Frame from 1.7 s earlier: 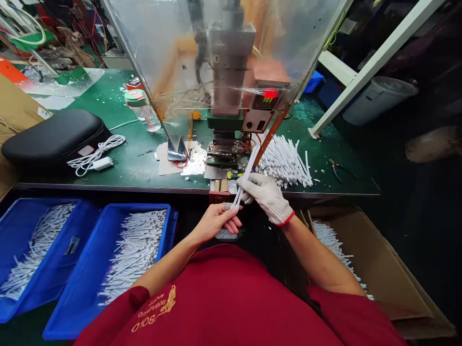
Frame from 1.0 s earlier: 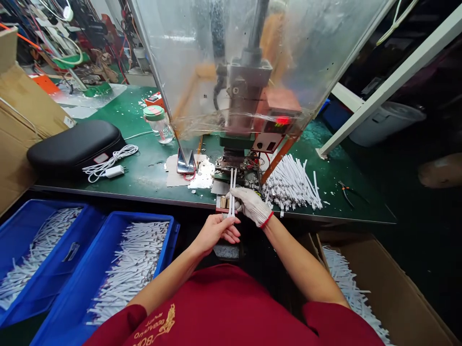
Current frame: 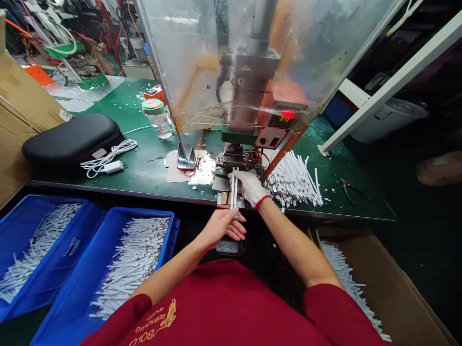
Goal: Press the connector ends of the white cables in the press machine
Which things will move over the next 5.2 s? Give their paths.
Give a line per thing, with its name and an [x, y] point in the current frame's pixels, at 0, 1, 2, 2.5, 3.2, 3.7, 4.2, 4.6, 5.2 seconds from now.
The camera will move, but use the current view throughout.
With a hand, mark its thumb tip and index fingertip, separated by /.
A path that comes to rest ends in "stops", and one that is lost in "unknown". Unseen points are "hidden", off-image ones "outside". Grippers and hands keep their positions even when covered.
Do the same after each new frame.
pair of short white cables: [234, 190] [234, 191] [184, 216] [160, 167] stops
pair of short white cables: hidden hidden hidden hidden [301, 194] [257, 194] [238, 190] [232, 188] [232, 190]
left hand: [240, 206]/[245, 221] [241, 206]/[245, 220] [183, 253]/[188, 267] [164, 177]/[155, 182] [234, 232]/[235, 239] [250, 224]/[251, 231] [240, 218]/[242, 222] [237, 211]/[238, 223] [238, 207]/[242, 219]

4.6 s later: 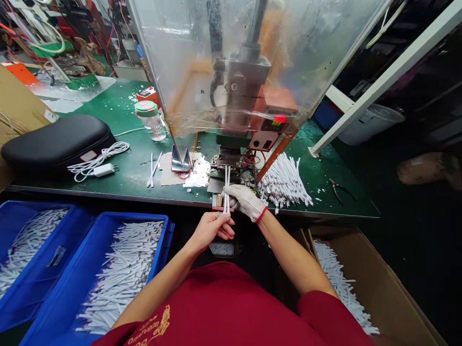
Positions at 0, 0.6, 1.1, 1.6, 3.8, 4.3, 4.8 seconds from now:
pair of short white cables: [227, 190] [227, 192] [226, 193] [226, 194] [202, 230] [151, 171] [148, 169]
left hand: [232, 213]/[233, 225] [233, 209]/[238, 221] [233, 207]/[238, 222] [232, 207]/[238, 222] [185, 255]/[189, 264] [153, 186]/[142, 193] [175, 203]/[172, 200]
right hand: [223, 188]/[223, 195] [225, 181]/[223, 186] [225, 171]/[225, 175] [225, 171]/[224, 175] [296, 180]/[303, 186] [303, 178]/[309, 180] [307, 174]/[312, 178]

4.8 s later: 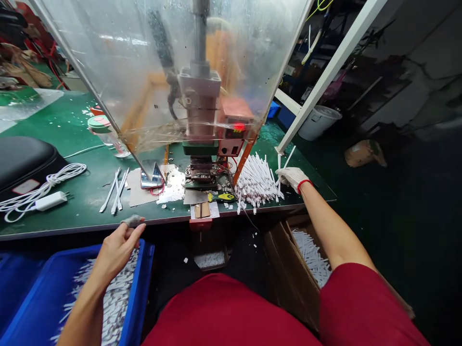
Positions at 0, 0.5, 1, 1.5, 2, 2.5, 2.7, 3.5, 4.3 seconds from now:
pair of short white cables: [282, 169] [289, 163] [252, 197] [230, 204] [204, 203] [199, 200] [200, 199] [200, 201] [200, 203]
left hand: [146, 225]/[144, 221] [190, 242]/[193, 241] [237, 226]/[239, 226] [227, 235]/[230, 239] [212, 229]/[215, 234] [207, 223]/[213, 235] [207, 223]/[213, 235] [207, 217]/[215, 230] [204, 217]/[214, 232]
right hand: [275, 172]/[279, 175] [284, 165]/[284, 167] [249, 193]/[246, 193] [224, 213]/[223, 213] [202, 202]/[202, 209] [196, 199]/[196, 205] [196, 198]/[196, 203] [197, 188]/[196, 191] [195, 183]/[195, 187]

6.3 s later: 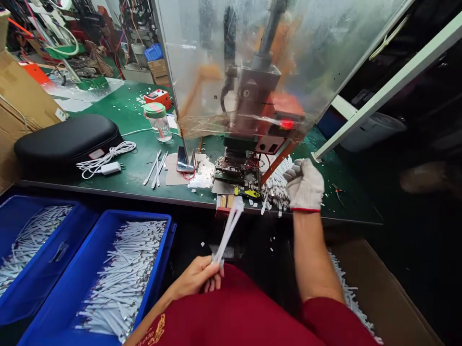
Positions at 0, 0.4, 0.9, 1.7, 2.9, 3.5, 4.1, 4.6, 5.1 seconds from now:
pair of short white cables: [229, 232] [226, 233] [233, 254] [187, 216] [206, 206] [235, 197] [231, 192] stops
yellow and black handled blade tool: [248, 193] [248, 193] [248, 193] [242, 192] [236, 188] [244, 190] stops
left hand: [221, 259]/[222, 273] [217, 259]/[220, 268] [223, 274]/[221, 288] [194, 242]/[199, 246] [206, 233]/[212, 239] [238, 219]/[240, 230] [236, 211]/[238, 227] stops
right hand: [299, 155]/[296, 166] [257, 212]/[252, 216] unknown

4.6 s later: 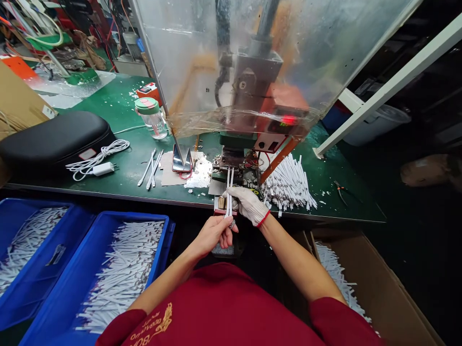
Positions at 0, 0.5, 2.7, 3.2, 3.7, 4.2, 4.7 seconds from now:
pair of short white cables: [230, 193] [229, 195] [158, 170] stops
pair of short white cables: hidden hidden [322, 185] [313, 160] [330, 154] [246, 203] [194, 208]
right hand: [227, 188]/[225, 195] [227, 188]/[224, 190] [311, 184]/[319, 188] [300, 167]/[303, 169] [313, 159]/[318, 163] [234, 216]/[233, 219] [247, 192]/[245, 187]

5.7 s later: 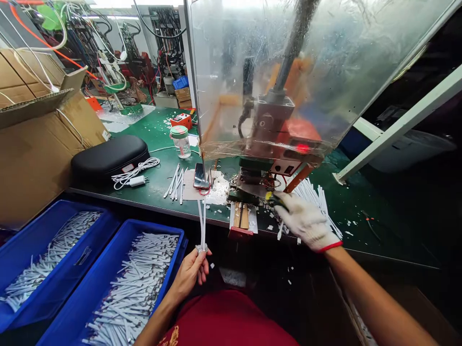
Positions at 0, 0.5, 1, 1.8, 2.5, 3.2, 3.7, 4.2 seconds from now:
pair of short white cables: [202, 225] [204, 224] [220, 210] [250, 212] [248, 211] [248, 213] [246, 213] [245, 216]
yellow and black handled blade tool: [272, 198] [276, 196] [252, 209] hidden hidden hidden hidden hidden
left hand: [206, 251]/[210, 254] [206, 250]/[210, 254] [221, 242]/[228, 246] [253, 241]/[255, 250] [253, 237]/[253, 251] [254, 237]/[253, 251] [252, 230]/[257, 249] [248, 227]/[257, 250]
right hand: [274, 206]/[272, 193] [278, 197]/[277, 189] [258, 213]/[254, 205] [247, 213]/[247, 221] [246, 209]/[245, 215] [247, 206]/[246, 212] [245, 200]/[243, 204] [243, 192]/[242, 197]

